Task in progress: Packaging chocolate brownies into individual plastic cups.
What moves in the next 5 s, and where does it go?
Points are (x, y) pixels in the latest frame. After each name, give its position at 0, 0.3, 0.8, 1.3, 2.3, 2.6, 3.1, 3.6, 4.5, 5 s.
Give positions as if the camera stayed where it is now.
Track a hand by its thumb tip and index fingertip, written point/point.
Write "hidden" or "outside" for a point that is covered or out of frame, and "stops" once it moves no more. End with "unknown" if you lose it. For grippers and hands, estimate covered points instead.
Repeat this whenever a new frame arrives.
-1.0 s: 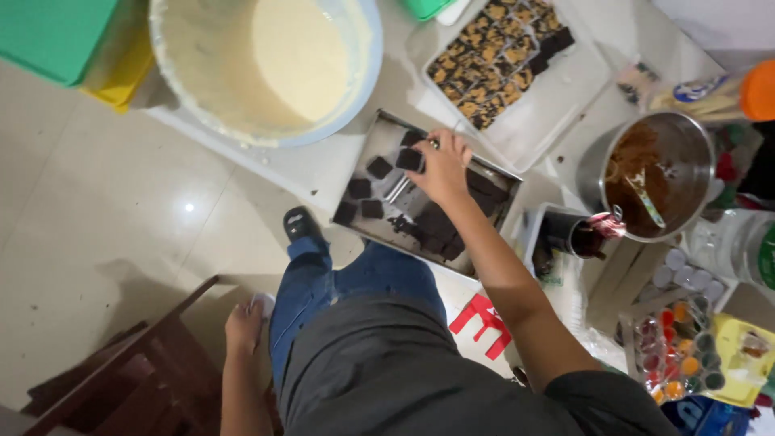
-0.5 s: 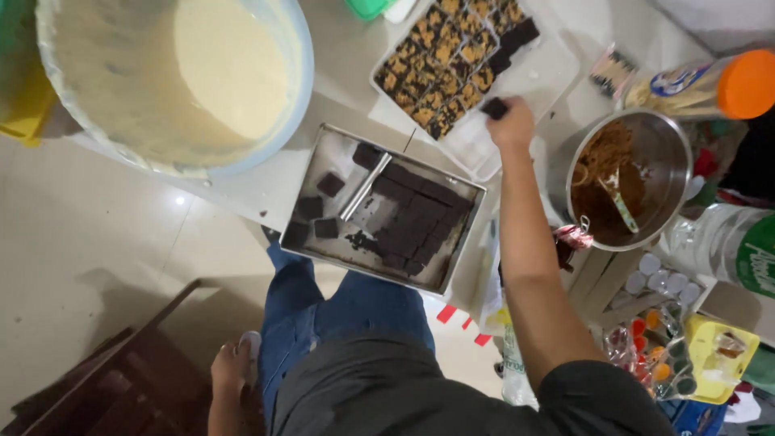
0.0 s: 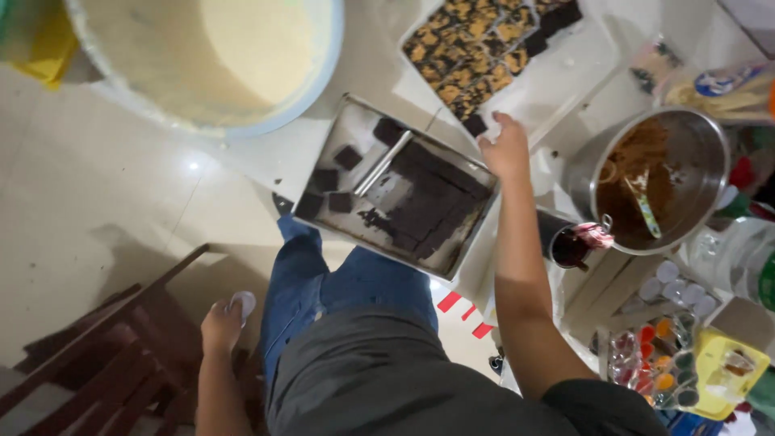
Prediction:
dark chocolate brownie square: (348, 157) (348, 157) (376, 134) (476, 121) (444, 120) stops
dark chocolate brownie square: (325, 179) (325, 179) (325, 179) (325, 179) (297, 187) (321, 172) (505, 106) (454, 98) stops
dark chocolate brownie square: (340, 202) (340, 202) (340, 202) (340, 202) (340, 202) (340, 202) (340, 202) (340, 202) (530, 76) (488, 69)
small white plastic cup: (243, 304) (232, 303) (221, 303) (221, 305) (219, 310) (229, 308) (225, 307) (222, 301) (226, 291) (226, 302)
left hand: (238, 300)/(231, 305) (226, 299)/(222, 304) (218, 300)/(212, 301) (217, 301)/(213, 307) (213, 307)/(211, 310) (226, 309)/(220, 313) (221, 305)/(214, 310) (216, 296)/(212, 303) (221, 289)/(215, 295) (222, 299)/(218, 304)
right hand: (468, 144)/(476, 118) (340, 175)/(326, 147) (375, 163)/(370, 137) (472, 126)/(485, 114) (292, 206)/(285, 158) (320, 188)/(335, 143) (501, 110)/(541, 80) (376, 169)/(392, 129) (522, 82)/(542, 62) (434, 99)/(442, 72)

